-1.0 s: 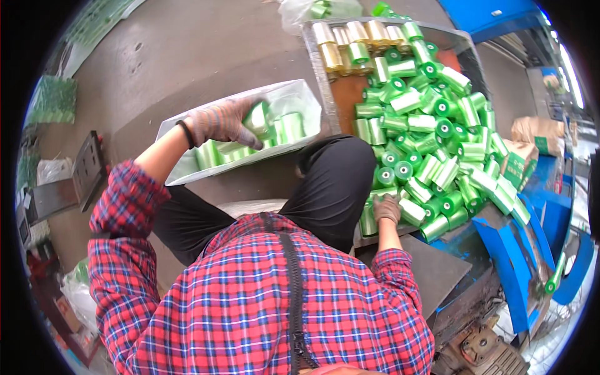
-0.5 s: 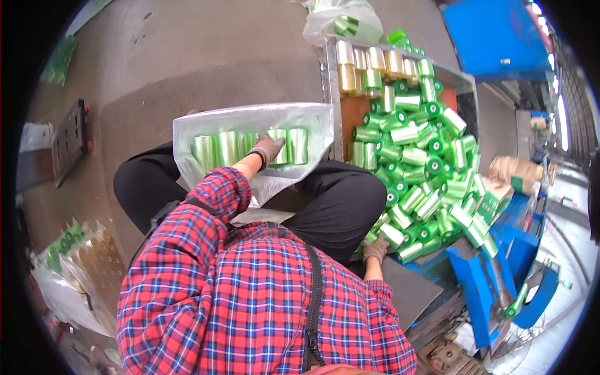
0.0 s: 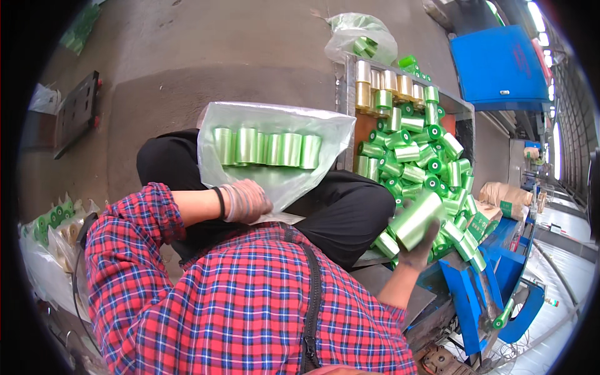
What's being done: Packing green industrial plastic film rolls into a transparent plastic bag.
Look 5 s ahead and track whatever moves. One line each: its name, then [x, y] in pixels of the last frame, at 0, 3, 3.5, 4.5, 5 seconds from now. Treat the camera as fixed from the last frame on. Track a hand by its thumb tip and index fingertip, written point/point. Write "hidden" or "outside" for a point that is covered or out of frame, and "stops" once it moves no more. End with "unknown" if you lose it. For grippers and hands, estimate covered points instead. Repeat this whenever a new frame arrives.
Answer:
transparent plastic bag: [270, 155] [277, 141] [274, 144] [277, 138] [273, 137]
left hand: [255, 212]/[258, 206] [194, 127]/[199, 118] [195, 120]/[195, 123] [211, 133]/[224, 107] [144, 120]/[155, 104]
right hand: [438, 225]/[413, 200] [379, 139]/[369, 140] [371, 136]/[371, 138] [342, 151]/[342, 126] [388, 205]/[396, 201]

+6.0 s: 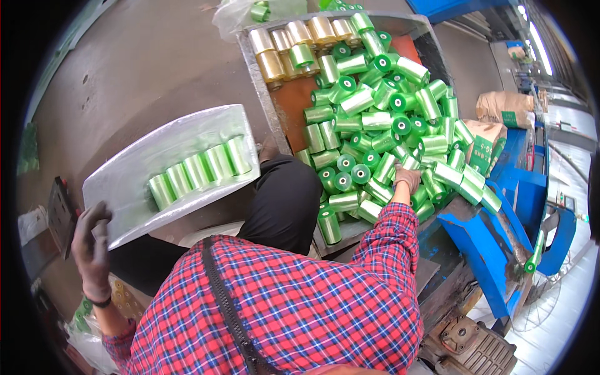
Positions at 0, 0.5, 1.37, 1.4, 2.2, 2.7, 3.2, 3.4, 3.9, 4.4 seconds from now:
transparent plastic bag: [176, 172] [176, 172] [172, 177] [182, 184] [182, 184] [182, 184] [182, 184] [182, 184] [198, 180] [183, 169]
green film roll: [408, 169] [204, 177] [148, 202] [148, 202] hidden hidden hidden hidden hidden hidden
green film roll: hidden hidden hidden hidden [304, 132] [199, 82] [224, 160] [215, 161] hidden hidden
green film roll: hidden hidden hidden hidden [348, 66] [355, 70] [409, 155] [370, 176] [201, 172] [185, 161]
left hand: [103, 231]/[100, 207] [113, 223]/[91, 205] [140, 246]/[128, 198] [143, 248]/[133, 208] [126, 194]/[130, 171] [202, 132]/[201, 63] [233, 160]/[207, 161] [243, 165]/[221, 160] [238, 226]/[235, 220] [190, 197]/[200, 189]
right hand: [396, 161]/[415, 172] [251, 149]/[232, 136] [251, 134]/[250, 102] [260, 114]/[264, 85] [296, 132]/[309, 125] [335, 79]/[361, 64] [422, 159]/[413, 133] [408, 170]/[339, 135] [179, 166]/[193, 154] [336, 92]/[362, 93]

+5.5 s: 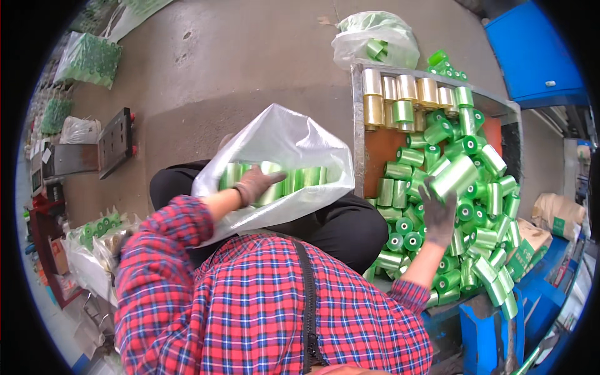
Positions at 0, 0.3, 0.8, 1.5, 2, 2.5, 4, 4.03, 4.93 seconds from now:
transparent plastic bag: [277, 172] [277, 172] [277, 172] [281, 185] [278, 177] [266, 181] stops
green film roll: [271, 183] [288, 170] hidden hidden hidden hidden hidden hidden hidden
green film roll: [453, 176] [396, 277] [336, 176] [273, 175] [275, 175] [257, 181] hidden hidden hidden
left hand: [283, 177]/[263, 168] [301, 182]/[291, 169] [187, 168]/[183, 132] [201, 175]/[201, 152] [201, 170]/[202, 147] [176, 164]/[171, 142] [171, 158]/[168, 144] [170, 156]/[167, 143] [283, 226]/[289, 219]
right hand: [453, 194]/[448, 175] [427, 294]/[422, 215] [306, 180]/[348, 145] [259, 188]/[265, 149] [270, 192]/[264, 154] [417, 196]/[431, 184] [431, 254]/[434, 252] [431, 254]/[434, 252] [434, 260]/[430, 230]

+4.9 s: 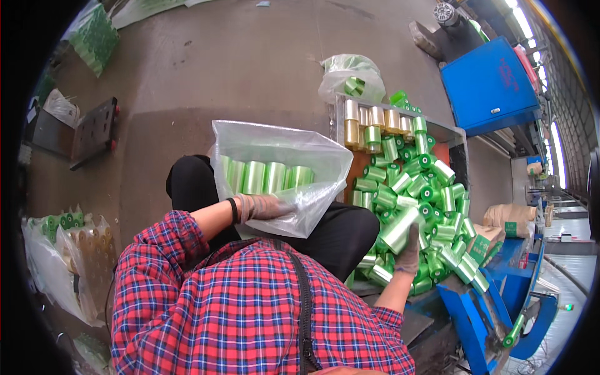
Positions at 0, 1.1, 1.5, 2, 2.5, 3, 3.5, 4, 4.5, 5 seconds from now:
transparent plastic bag: [277, 176] [282, 173] [303, 176] [303, 176] [303, 176] [269, 179] [276, 177] [281, 177] [263, 180] [268, 181]
green film roll: hidden hidden [377, 269] [393, 230] [266, 170] [257, 177] hidden hidden hidden hidden
green film roll: hidden hidden [377, 259] [377, 259] [367, 262] [364, 202] [277, 181] [293, 177] hidden hidden
green film roll: hidden hidden hidden hidden hidden hidden hidden [386, 243] [394, 254] [309, 183]
left hand: [298, 208]/[294, 209] [193, 169]/[202, 140] [216, 168]/[232, 152] [407, 236]/[407, 211] [265, 184]/[259, 161] [273, 226]/[270, 209] [233, 201]/[226, 192] [220, 178]/[233, 165] [236, 199]/[254, 162] [273, 246]/[271, 240]
right hand: [412, 235]/[403, 217] [349, 170]/[365, 158] [373, 272]/[381, 266] [407, 240]/[400, 230] [367, 259]/[377, 264] [381, 198]/[367, 178] [273, 173]/[290, 174] [385, 239]/[392, 230] [393, 261]/[408, 260] [321, 168]/[321, 160]

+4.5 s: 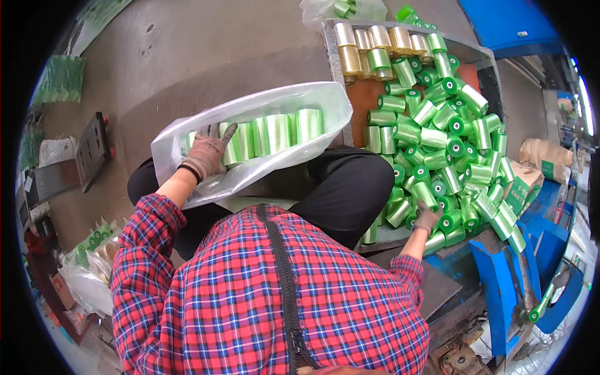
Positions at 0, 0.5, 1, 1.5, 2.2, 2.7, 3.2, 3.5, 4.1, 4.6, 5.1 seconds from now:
transparent plastic bag: [251, 141] [246, 147] [272, 136] [258, 139] [250, 137] stops
green film roll: [424, 197] [287, 141] [300, 132] [282, 132] [282, 132] hidden hidden hidden hidden hidden hidden
green film roll: hidden hidden hidden hidden [394, 197] [432, 207] [245, 139] [214, 140] [199, 151] hidden hidden
green film roll: hidden hidden hidden hidden hidden hidden hidden hidden [400, 179] [419, 132] [256, 141]
left hand: [227, 170]/[236, 124] [267, 221]/[265, 212] [268, 165]/[267, 118] [207, 166]/[223, 122] [123, 157]/[124, 143] [285, 152]/[293, 116] [199, 150]/[179, 127] [171, 144]/[162, 123] [120, 140]/[117, 130] [388, 143]/[426, 102] [270, 157]/[255, 126]
right hand: [423, 205]/[440, 203] [296, 121]/[302, 106] [286, 152]/[281, 110] [330, 152]/[310, 108] [388, 196]/[392, 185] [449, 217]/[448, 188] [234, 131]/[253, 122] [204, 130]/[227, 125] [394, 178]/[404, 166] [408, 163]/[420, 137] [398, 180]/[402, 174]

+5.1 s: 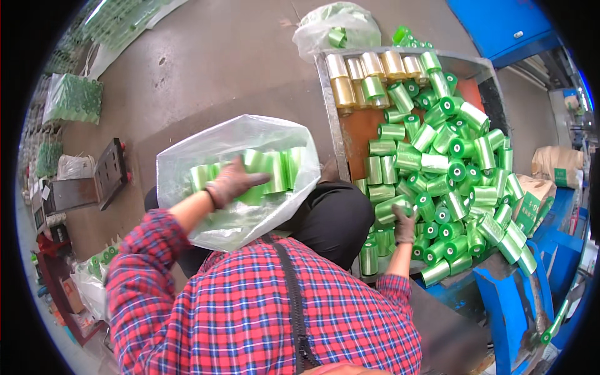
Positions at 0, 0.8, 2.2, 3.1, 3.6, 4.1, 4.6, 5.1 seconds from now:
transparent plastic bag: [239, 180] [239, 180] [244, 185] [253, 166] [254, 159] [235, 162] [246, 157] [261, 165]
green film roll: [393, 209] [233, 178] hidden hidden hidden hidden hidden hidden
left hand: [266, 191]/[253, 162] [152, 194]/[144, 178] [259, 246]/[259, 239] [178, 176]/[181, 171] [146, 154]/[161, 157] [137, 161]/[137, 170] [249, 196]/[237, 176] [265, 179]/[265, 130]
right hand: [398, 209]/[403, 203] [258, 163]/[278, 152] [255, 181]/[274, 153] [340, 132]/[336, 132] [366, 116]/[354, 123] [350, 123]/[354, 130] [361, 118]/[362, 142] [349, 123]/[352, 145]

